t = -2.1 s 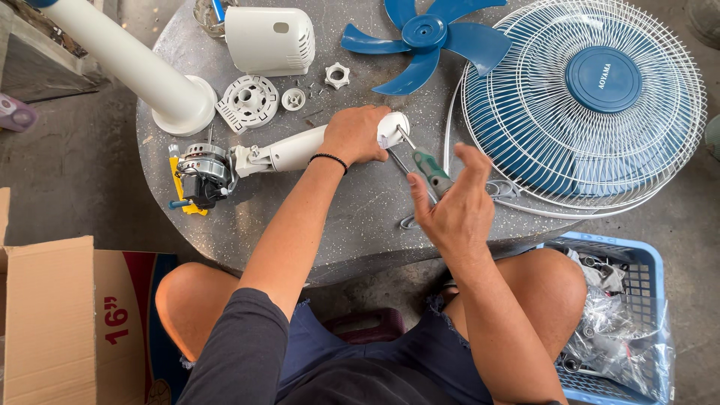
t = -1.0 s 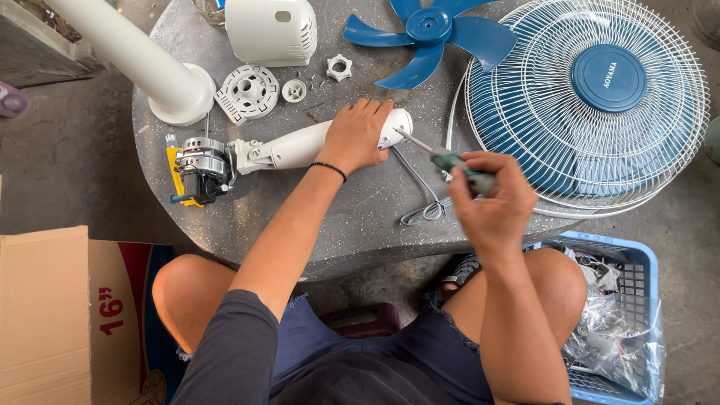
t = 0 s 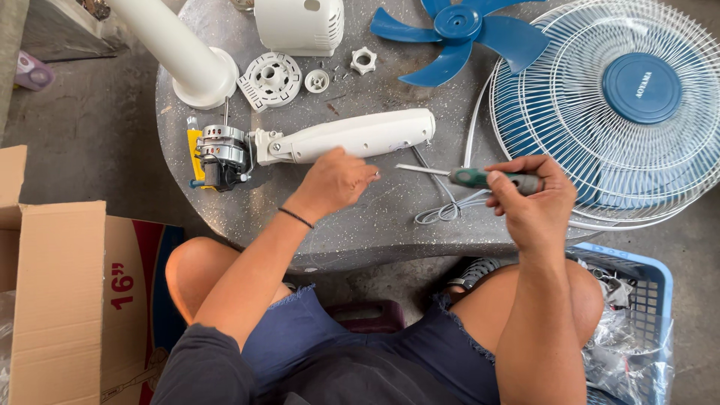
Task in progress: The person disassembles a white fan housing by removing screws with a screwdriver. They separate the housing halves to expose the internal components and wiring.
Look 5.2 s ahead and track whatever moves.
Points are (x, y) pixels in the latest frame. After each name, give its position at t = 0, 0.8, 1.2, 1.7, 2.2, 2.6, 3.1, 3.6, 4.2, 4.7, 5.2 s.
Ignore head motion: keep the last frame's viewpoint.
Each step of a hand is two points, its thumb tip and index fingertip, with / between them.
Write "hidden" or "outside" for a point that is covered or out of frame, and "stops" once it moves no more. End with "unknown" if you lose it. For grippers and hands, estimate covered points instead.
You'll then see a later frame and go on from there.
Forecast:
green-handled screwdriver: (469, 178) (471, 176) (471, 169) (483, 164) (467, 156) (466, 151) (460, 144) (466, 150) (466, 143) stops
white fan housing with attached motor: (321, 142) (321, 142) (321, 142) (326, 126) (330, 123) (329, 123) (332, 116) stops
left hand: (371, 182)/(373, 180) (363, 185)/(353, 184) (376, 174)/(375, 139) (371, 153)/(380, 100) (370, 147)/(383, 102) (370, 147)/(383, 102) (371, 143)/(385, 102) stops
right hand: (496, 172)/(508, 167) (496, 173)/(508, 169) (489, 175)/(503, 168) (492, 172)/(505, 167) (466, 164)/(482, 158) (467, 160)/(483, 154) (441, 150)/(468, 156) (457, 164)/(474, 154) (459, 163)/(471, 152) (449, 151)/(480, 153) (458, 162)/(465, 151)

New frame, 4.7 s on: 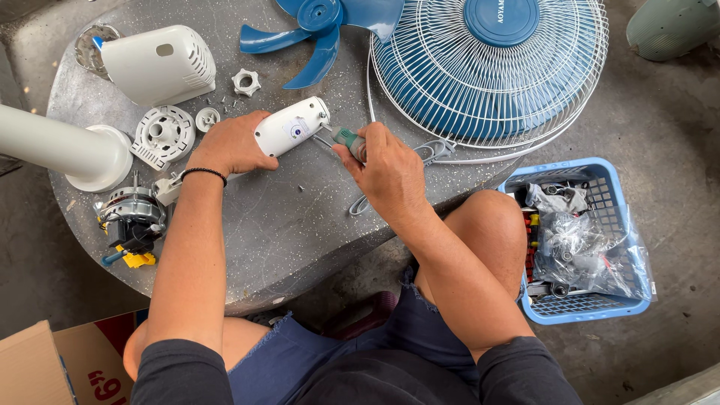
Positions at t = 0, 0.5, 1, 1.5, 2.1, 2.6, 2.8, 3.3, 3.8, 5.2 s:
green-handled screwdriver: (344, 137) (342, 139) (339, 139) (353, 138) (345, 137) (333, 135) (329, 134) (327, 133) (337, 131) (339, 131)
right hand: (335, 150)/(364, 140) (347, 157)/(345, 146) (346, 163)/(346, 149) (359, 154)/(363, 143) (333, 145)/(358, 135) (325, 146)/(329, 132) (326, 144)/(338, 129) (326, 152)/(337, 138) (333, 141)/(365, 144) (330, 140)/(372, 145)

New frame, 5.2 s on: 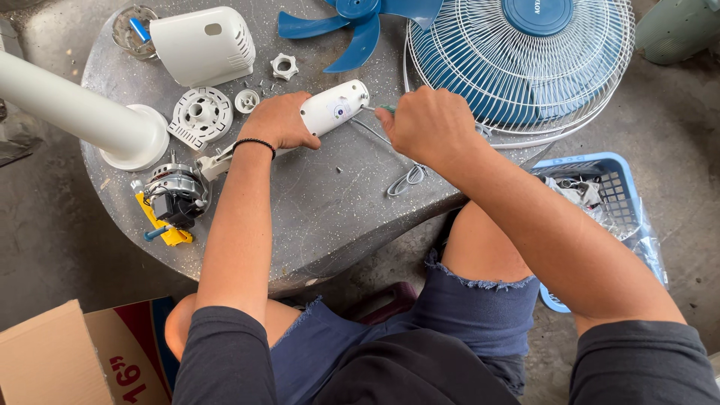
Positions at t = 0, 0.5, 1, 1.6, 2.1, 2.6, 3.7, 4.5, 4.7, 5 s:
right hand: (379, 118)/(418, 125) (379, 129)/(391, 101) (391, 122)/(385, 108) (389, 127)/(385, 117) (382, 132)/(396, 120) (377, 131)/(395, 120) (386, 128)/(395, 99) (391, 132)/(406, 105) (386, 135)/(411, 103) (403, 144)/(406, 120)

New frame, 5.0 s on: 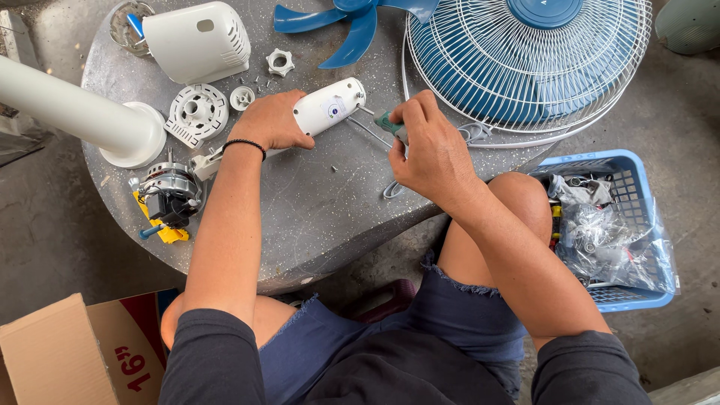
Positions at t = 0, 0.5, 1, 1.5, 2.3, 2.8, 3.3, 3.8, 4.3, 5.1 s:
green-handled screwdriver: (387, 120) (403, 135) (393, 160) (395, 166) (401, 162) (388, 166) (347, 136) (322, 129) (314, 127) (311, 127)
white fan housing with attached motor: (262, 134) (264, 136) (263, 149) (260, 153) (260, 153) (260, 153) (258, 142) stops
small metal screw: (360, 107) (349, 122) (336, 161) (337, 170) (331, 178) (328, 183) stops
left hand: (308, 149)/(305, 106) (308, 152)/(304, 107) (316, 149)/(302, 86) (334, 183)/(333, 170) (332, 181)/(330, 171) (293, 164)/(277, 121) (284, 156)/(276, 115) stops
right hand: (398, 142)/(400, 117) (417, 146)/(429, 129) (409, 167)/(419, 149) (414, 169)/(423, 153) (421, 164)/(423, 150) (400, 168)/(405, 154) (349, 157)/(365, 133) (314, 147)/(335, 125) (298, 140)/(326, 129) (305, 149)/(332, 139)

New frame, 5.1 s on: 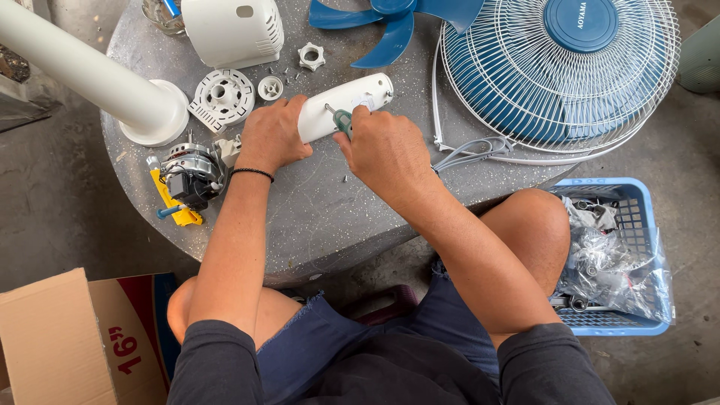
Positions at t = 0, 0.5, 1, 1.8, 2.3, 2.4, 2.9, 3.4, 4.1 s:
right hand: (335, 140)/(362, 134) (340, 138)/(352, 114) (336, 139)/(365, 134) (330, 136)/(370, 141) (348, 140)/(339, 120) (335, 142)/(361, 113) (353, 137)/(349, 124) (333, 134)/(370, 141) (334, 145)/(378, 147)

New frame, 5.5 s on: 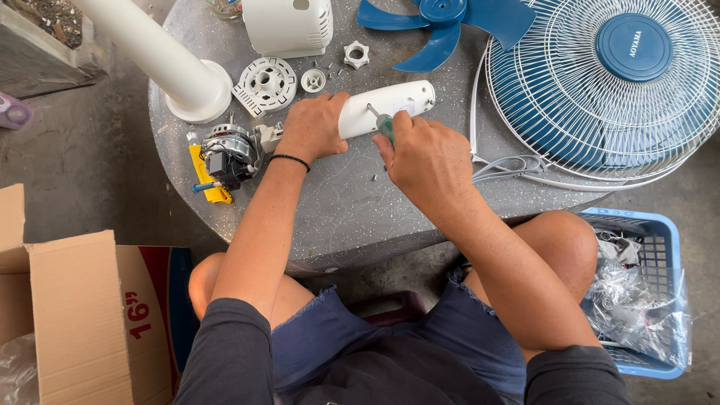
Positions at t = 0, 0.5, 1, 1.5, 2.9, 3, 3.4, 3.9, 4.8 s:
green-handled screwdriver: (385, 124) (391, 123) (384, 113) (381, 115) (389, 124) (388, 126) (392, 127) (429, 158) (444, 175)
small metal screw: hidden hidden hidden hidden (370, 105) (371, 105) (371, 106) (373, 137) (386, 167)
left hand: (340, 141)/(345, 100) (340, 142)/(344, 100) (339, 141)/(343, 103) (339, 138)/(343, 100) (339, 142)/(343, 103) (339, 141)/(344, 103) (338, 143)/(343, 102) (343, 149)/(344, 100) (382, 174)/(381, 166)
right hand: (377, 140)/(403, 138) (387, 131)/(416, 130) (396, 139)/(389, 125) (377, 141)/(392, 124) (382, 137)/(399, 111) (374, 145)/(400, 112) (386, 140)/(406, 133) (443, 162)/(456, 151) (464, 165)/(466, 167)

